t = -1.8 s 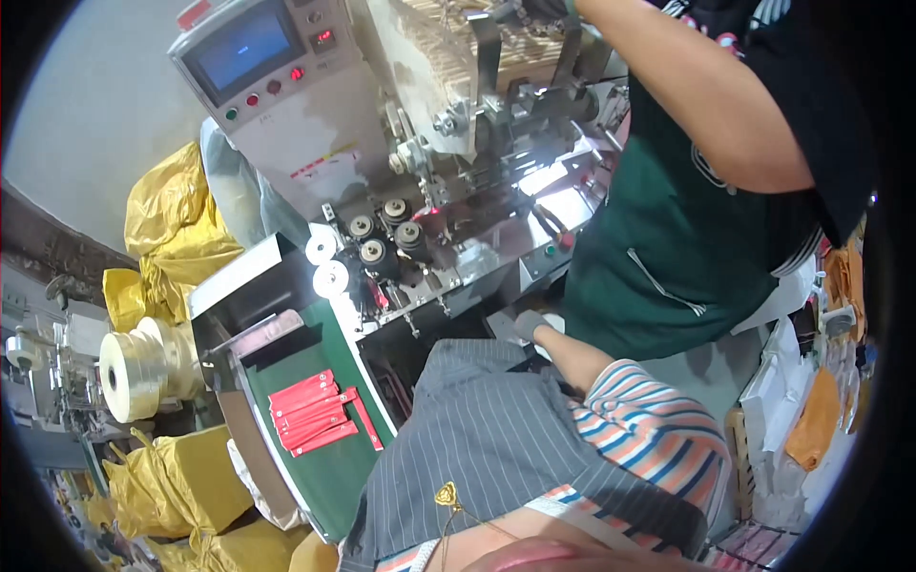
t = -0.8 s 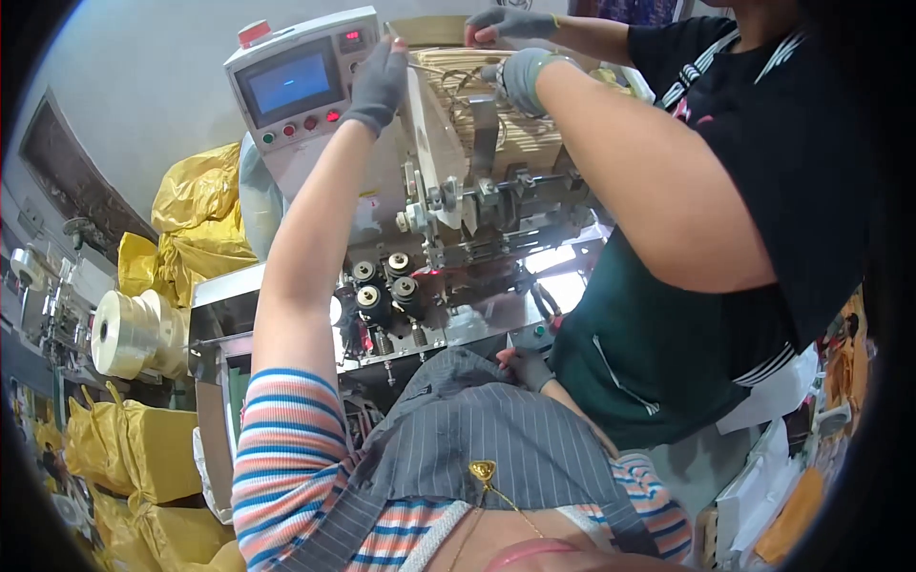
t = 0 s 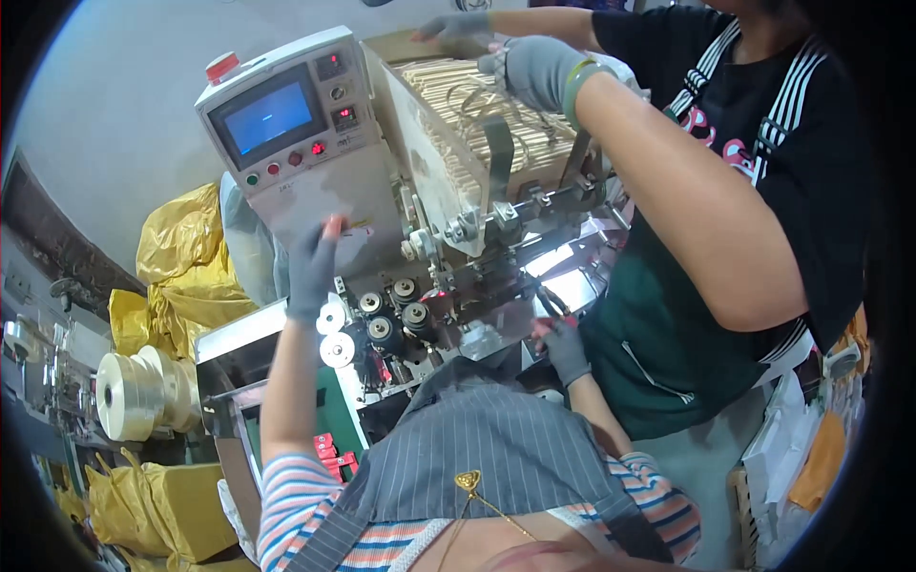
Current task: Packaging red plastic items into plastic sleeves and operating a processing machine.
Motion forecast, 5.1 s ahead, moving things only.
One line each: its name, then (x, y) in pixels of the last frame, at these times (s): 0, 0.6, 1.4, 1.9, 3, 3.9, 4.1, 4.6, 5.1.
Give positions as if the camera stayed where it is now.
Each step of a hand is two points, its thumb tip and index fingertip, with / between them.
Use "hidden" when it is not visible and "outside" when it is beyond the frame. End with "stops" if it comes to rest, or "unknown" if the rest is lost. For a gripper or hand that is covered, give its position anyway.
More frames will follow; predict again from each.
left hand: (336, 223)/(346, 223) (344, 372)/(352, 370) (362, 376)/(368, 376) (371, 375)/(376, 376) (529, 292)/(542, 289) (544, 334)/(551, 329) (489, 349)/(495, 341) (380, 324)/(378, 319) (429, 292)/(423, 291)
right hand: (540, 323)/(536, 324) (529, 112)/(522, 88) (515, 60)/(507, 69) (534, 92)/(525, 83) (511, 146)/(510, 124) (518, 53)/(507, 40) (517, 118)/(496, 101) (550, 267)/(549, 259) (555, 364)/(551, 362)

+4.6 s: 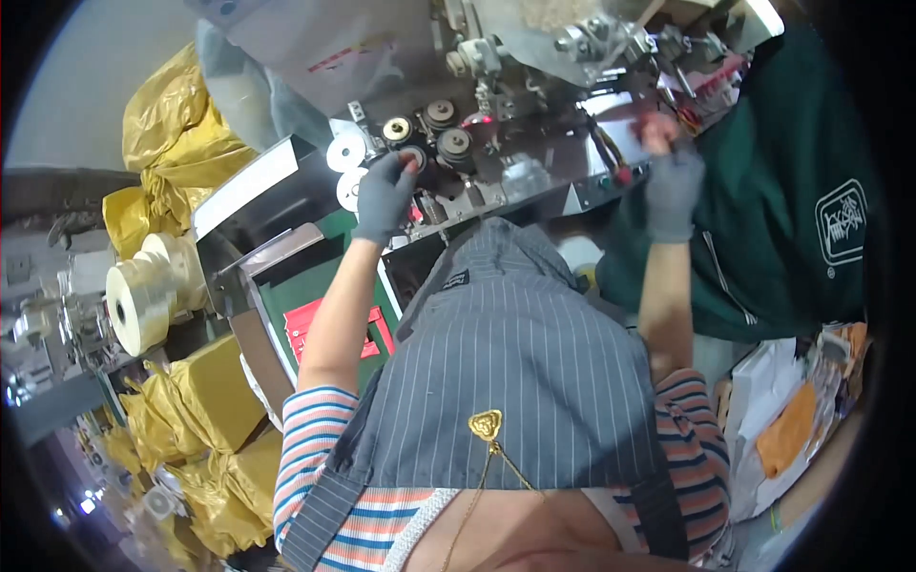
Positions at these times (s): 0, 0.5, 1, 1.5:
left hand: (415, 165)/(412, 158) (471, 124)/(462, 122) (447, 129)/(441, 127) (584, 149)/(578, 148)
right hand: (652, 130)/(649, 119) (620, 237)/(614, 231) (599, 179)/(619, 176) (626, 148)/(635, 157)

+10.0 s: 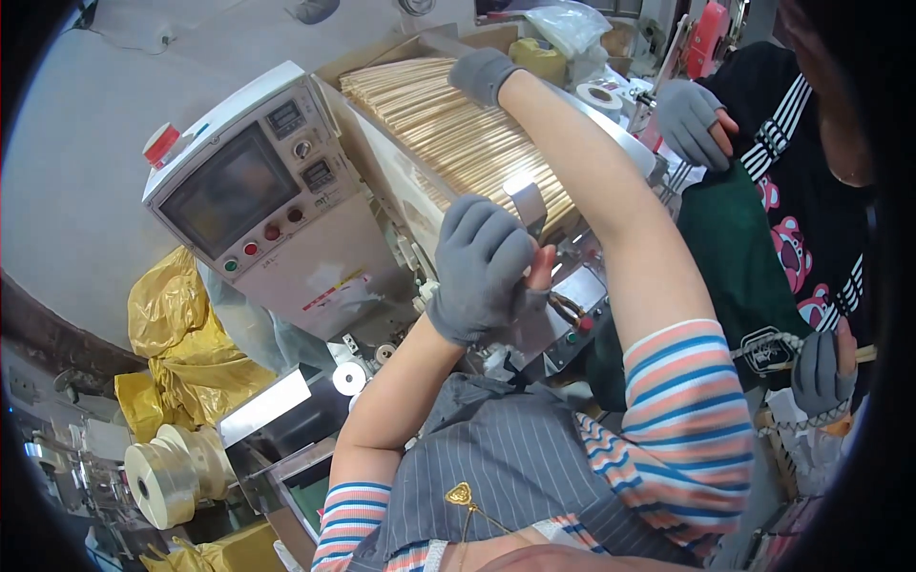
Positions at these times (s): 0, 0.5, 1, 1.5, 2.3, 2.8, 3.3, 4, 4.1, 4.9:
wooden chopstick: hidden (421, 45) (524, 295) (447, 250) (459, 248) (458, 241) (389, 231) (519, 268) (522, 272) (458, 215)
wooden chopstick: hidden hidden hidden hidden hidden hidden hidden (537, 242) (541, 244) (453, 171)
left hand: (535, 246)/(525, 254) (501, 239)/(479, 204) (515, 222)/(514, 219) (475, 220)/(499, 244) (490, 223)/(503, 242) (482, 218)/(494, 232) (404, 193)/(432, 145) (535, 236)/(537, 236) (540, 241)/(541, 240) (503, 210)/(509, 236)
right hand: (465, 82)/(466, 85) (454, 65)/(451, 64) (388, 104)/(399, 87) (497, 193)/(480, 166) (454, 95)/(449, 90) (460, 102)/(457, 100) (476, 116)/(471, 104) (511, 190)/(448, 129) (512, 190)/(446, 130) (484, 213)/(462, 176)

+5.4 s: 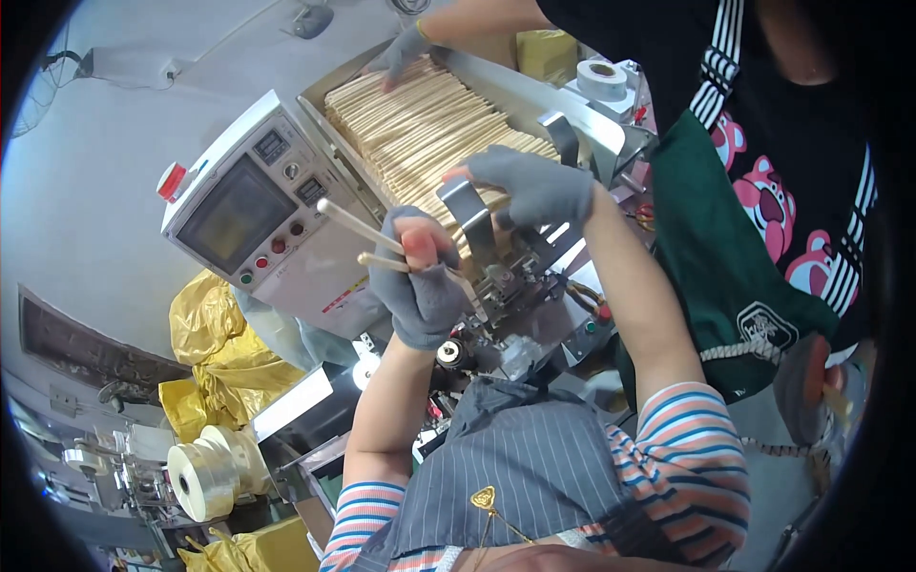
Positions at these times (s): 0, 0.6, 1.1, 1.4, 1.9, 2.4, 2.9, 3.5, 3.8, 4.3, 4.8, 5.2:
wooden chopstick: (398, 266) (402, 278) (405, 271) (330, 261) (316, 340) (418, 267) (450, 282) (422, 233) (393, 267) (365, 246) (365, 245) (372, 253)
wooden chopstick: (375, 236) (381, 253) (385, 241) (314, 237) (292, 313) (423, 248) (452, 261) (418, 214) (369, 236) (342, 229) (344, 227) (348, 234)
wooden chopstick: hidden hidden hidden (437, 61) (314, 295) (419, 232) (437, 235) (428, 206) (392, 228) (361, 212) (364, 210) (369, 216)
left hand: (412, 235)/(433, 241) (420, 242)/(443, 247) (419, 246)/(435, 241) (361, 235)/(405, 223) (311, 317)/(360, 254) (429, 241)/(447, 235) (461, 250)/(461, 243) (444, 240)/(456, 240) (408, 238)/(435, 235) (372, 214)/(403, 214) (383, 213)/(413, 215) (387, 217)/(414, 219)
right hand: (491, 216)/(460, 181) (434, 125)/(426, 124) (438, 150)/(437, 149) (423, 53)/(431, 49) (407, 316)/(401, 302) (489, 189)/(458, 151) (441, 159)/(394, 120) (455, 196)/(437, 179) (505, 207)/(495, 176) (511, 206)/(503, 188) (395, 165)/(402, 132) (501, 212)/(468, 164)

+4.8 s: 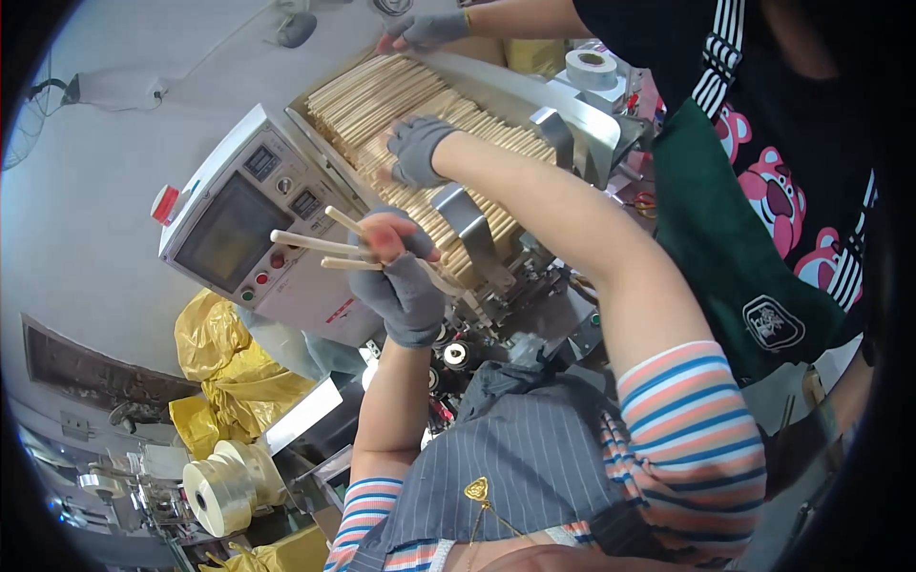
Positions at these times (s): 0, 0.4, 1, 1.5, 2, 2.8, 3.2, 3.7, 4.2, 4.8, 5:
wooden chopstick: (361, 265) (368, 272) (406, 271) (413, 268) hidden hidden hidden hidden hidden hidden hidden
wooden chopstick: (338, 247) (342, 255) (390, 250) (397, 245) (377, 217) (280, 261) (262, 280) (295, 322) (389, 417) (391, 491) (384, 470)
wooden chopstick: (356, 229) (361, 234) (395, 231) (398, 225) hidden hidden hidden hidden hidden hidden hidden
left hand: (376, 231)/(407, 228) (380, 235)/(408, 232) (406, 230)/(434, 233) (412, 227)/(433, 231) (396, 232)/(419, 227) (292, 276)/(278, 269) (273, 293)/(254, 290) (318, 325)/(329, 318) (399, 421)/(414, 417) (403, 491)/(415, 487) (396, 473)/(408, 469)
right hand: (386, 173)/(390, 139) (497, 217)/(460, 169) (458, 192)/(391, 138) (384, 170)/(354, 116) (469, 215)/(451, 178) (481, 202)/(475, 185) (483, 198)/(479, 181) (491, 182)/(480, 177) (438, 84)/(440, 82) (411, 62)/(416, 58) (400, 56)/(396, 47)

